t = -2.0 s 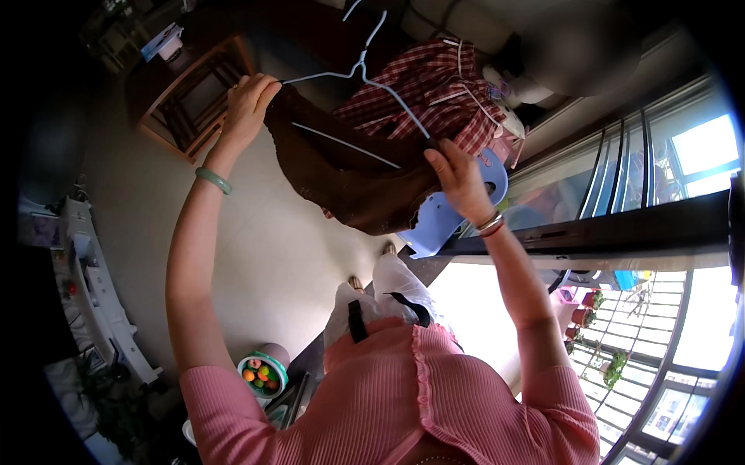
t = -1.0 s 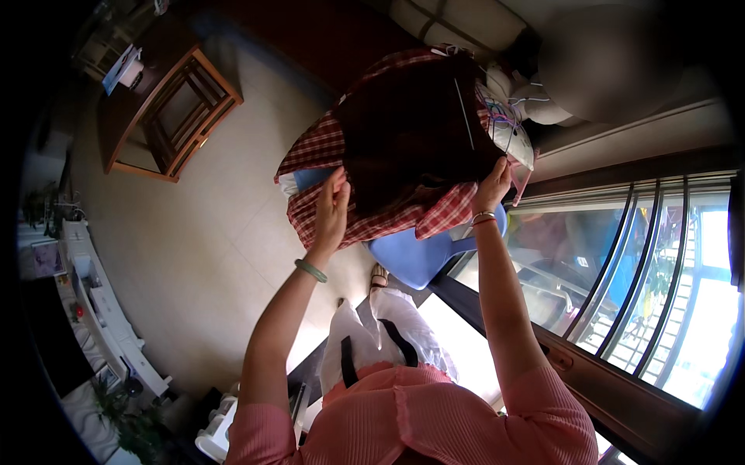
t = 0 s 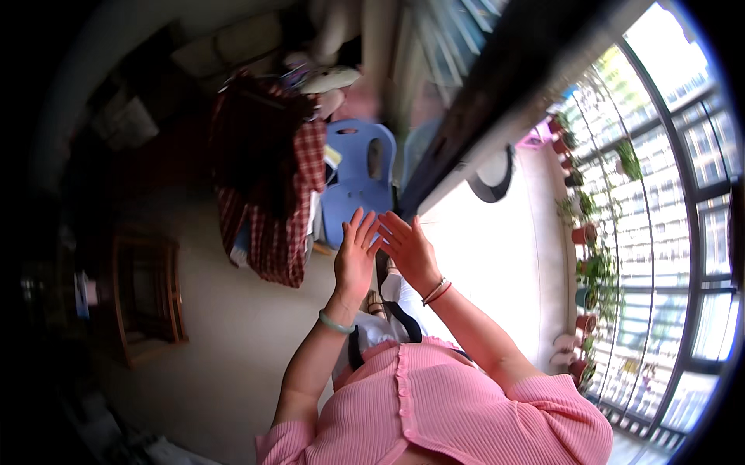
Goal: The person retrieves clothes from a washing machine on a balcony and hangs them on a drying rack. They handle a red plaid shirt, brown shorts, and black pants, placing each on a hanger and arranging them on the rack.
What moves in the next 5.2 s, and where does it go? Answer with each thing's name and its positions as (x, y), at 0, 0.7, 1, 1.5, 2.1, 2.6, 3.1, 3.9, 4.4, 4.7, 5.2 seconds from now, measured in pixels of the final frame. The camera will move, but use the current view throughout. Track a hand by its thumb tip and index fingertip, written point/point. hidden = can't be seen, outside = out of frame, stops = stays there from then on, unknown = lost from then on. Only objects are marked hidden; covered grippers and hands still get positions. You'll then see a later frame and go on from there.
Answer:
brown drawstring pants: hidden hidden hidden (512, 118) (501, 126) (579, 128) (608, 189) (622, 220) (625, 237) (631, 267) (644, 276)
left hand: (345, 224)/(361, 209) (530, 224)/(533, 225) (557, 198)/(556, 199) (514, 138)/(510, 142) (496, 122)/(491, 127) (568, 138)/(565, 133) (571, 185)/(568, 192) (594, 221)/(593, 211) (608, 223)/(619, 212) (620, 242)/(624, 238) (647, 273)/(646, 270)
right hand: (419, 216)/(387, 214) (552, 233)/(540, 224) (575, 215)/(568, 208) (561, 189)/(554, 186) (554, 174)/(547, 172) (572, 168)/(562, 169) (616, 203)/(615, 194) (633, 225)/(632, 212) (627, 255)/(630, 241) (640, 281)/(643, 267) (640, 281)/(646, 273)

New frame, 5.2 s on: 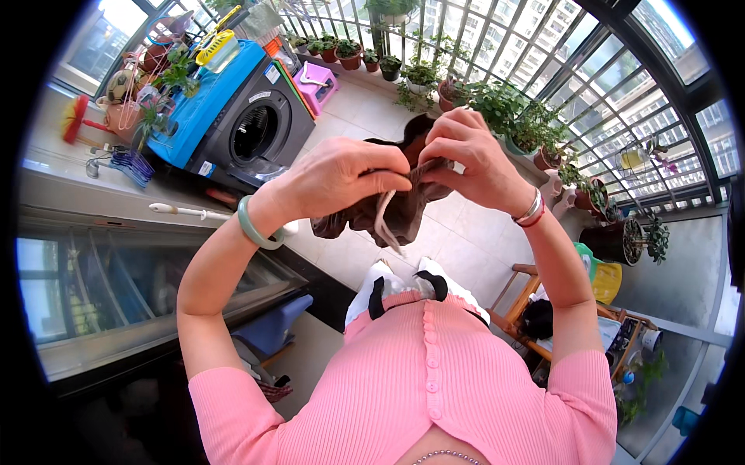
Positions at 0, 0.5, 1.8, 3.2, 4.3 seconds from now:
brown drawstring pants: (390, 203) (397, 204) (412, 150) (434, 175) (461, 180)
left hand: (398, 186)/(399, 176) (316, 168)/(311, 161) (383, 113)/(391, 89) (515, 226)/(513, 222) (487, 231)/(482, 223)
right hand: (433, 178)/(424, 159) (482, 165)/(484, 149) (468, 156)/(456, 151) (462, 181)/(455, 168) (474, 175)/(467, 160)

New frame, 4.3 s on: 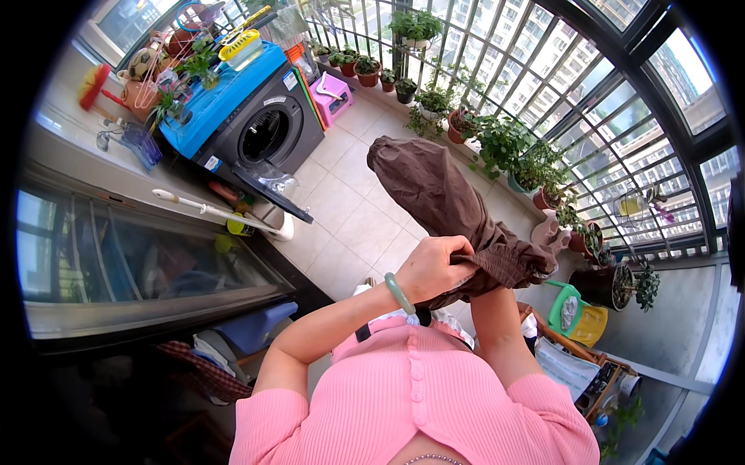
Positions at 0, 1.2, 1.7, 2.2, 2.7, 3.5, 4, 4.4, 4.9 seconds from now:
brown drawstring pants: (454, 215) (470, 266) (406, 256) (391, 222) (410, 240) (455, 248) (457, 217) (461, 232) (454, 254)
left hand: (471, 267)/(468, 258) (463, 263)/(457, 258) (351, 194)/(348, 191) (325, 189)/(335, 195) (466, 275)/(481, 265) (469, 323)/(494, 307) (474, 245)/(476, 235) (455, 237)/(460, 218) (469, 288)/(470, 289)
right hand: (469, 210)/(465, 194) (408, 219)/(408, 190) (416, 290)/(404, 263) (551, 231)/(557, 234) (433, 235)/(433, 236) (458, 257)/(461, 254) (466, 235)/(461, 230) (462, 229)/(452, 223) (463, 218)/(445, 203)

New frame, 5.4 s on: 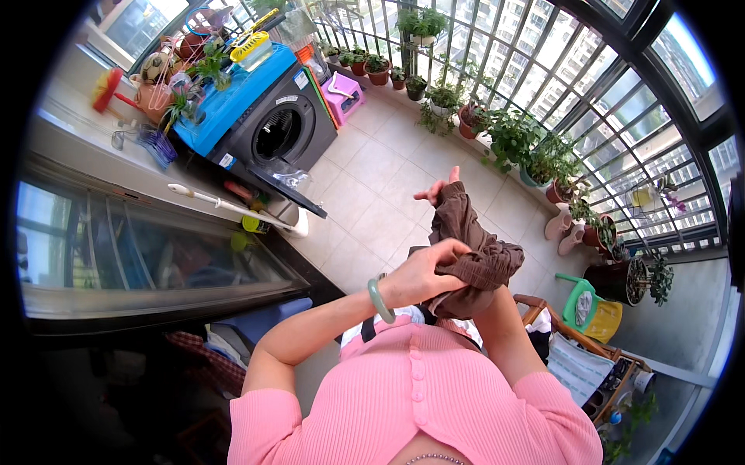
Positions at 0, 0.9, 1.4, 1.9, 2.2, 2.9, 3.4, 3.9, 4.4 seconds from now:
brown drawstring pants: (471, 253) (418, 216) (419, 171) (404, 197) (428, 210) (501, 195) (442, 191) (398, 244) (469, 209)
left hand: (465, 277)/(474, 248) (296, 145)/(307, 150) (389, 134)/(413, 136) (383, 154)/(350, 177) (430, 192)/(434, 174) (423, 214)/(432, 208) (424, 213)/(418, 208) (400, 228)/(396, 221) (440, 250)/(446, 248)
right hand: (455, 176)/(435, 163) (597, 256)/(589, 259) (437, 208)/(447, 198) (485, 165)/(485, 177) (475, 162)/(463, 179) (580, 160)/(566, 177) (442, 230)/(442, 202) (480, 245)/(482, 240) (430, 239)/(417, 242)

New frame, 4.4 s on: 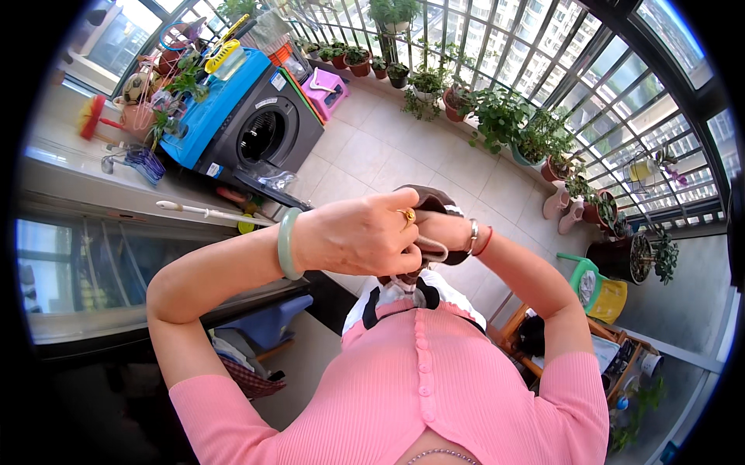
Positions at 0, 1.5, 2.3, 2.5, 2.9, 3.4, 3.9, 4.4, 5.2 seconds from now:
brown drawstring pants: (425, 203) (311, 52) (308, 68) (307, 60) (292, 54) (308, 64) (343, 117) (347, 118) (306, 62)
white wooden hanger: (313, 85) (313, 85) (313, 85) (313, 85) (313, 85) (313, 85) (313, 85) (311, 84) (315, 29)
left hand: (393, 251)/(397, 249) (274, 40)/(269, 35) (277, 68)/(270, 70) (273, 70)/(265, 70) (268, 78)/(261, 74) (306, 84)/(314, 87) (329, 122)/(335, 125) (330, 120)/(335, 125) (308, 69)/(300, 66)
right hand: (390, 238)/(378, 242) (374, 20)/(377, 12) (336, 33)/(333, 30) (346, 39)/(344, 36) (330, 38)/(329, 34) (282, 45)/(283, 50) (328, 97)/(331, 93) (330, 95)/(331, 92) (320, 45)/(321, 41)

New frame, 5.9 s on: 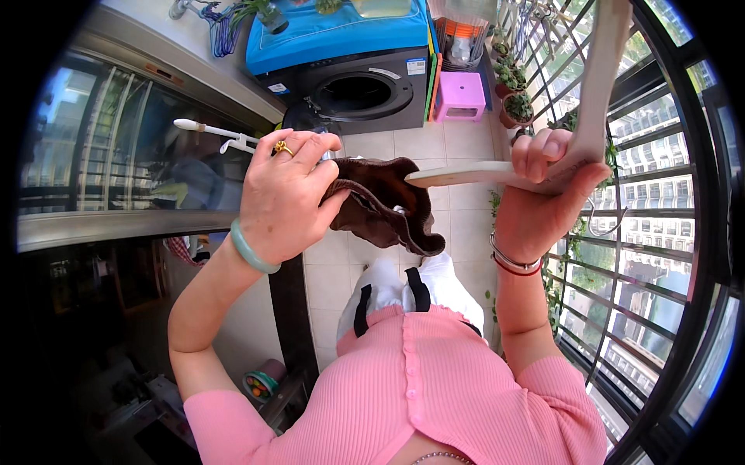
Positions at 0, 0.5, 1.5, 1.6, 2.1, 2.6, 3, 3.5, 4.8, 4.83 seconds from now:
brown drawstring pants: (384, 207) (293, 311) (209, 295) (204, 291) (190, 288) (183, 309) (176, 315) (164, 329) (227, 340) (251, 348)
white wooden hanger: (576, 157) (349, 226) (204, 226) (204, 220) (137, 203) (126, 231) (119, 237) (112, 272) (238, 362) (237, 358)
left hand: (338, 191)/(323, 182) (262, 338)/(241, 327) (182, 270)/(168, 247) (178, 268)/(168, 249) (136, 290)/(135, 277) (132, 317)/(131, 301) (138, 322)/(131, 312) (138, 334)/(129, 326) (221, 372)/(218, 368) (234, 375)/(232, 371)
right hand: (606, 177)/(567, 140) (358, 230)/(357, 209) (176, 266)/(186, 245) (176, 259)/(179, 232) (215, 208)/(197, 180) (173, 217)/(169, 199) (147, 260)/(132, 241) (135, 296)/(126, 269) (213, 310)/(206, 303) (221, 309)/(215, 301)

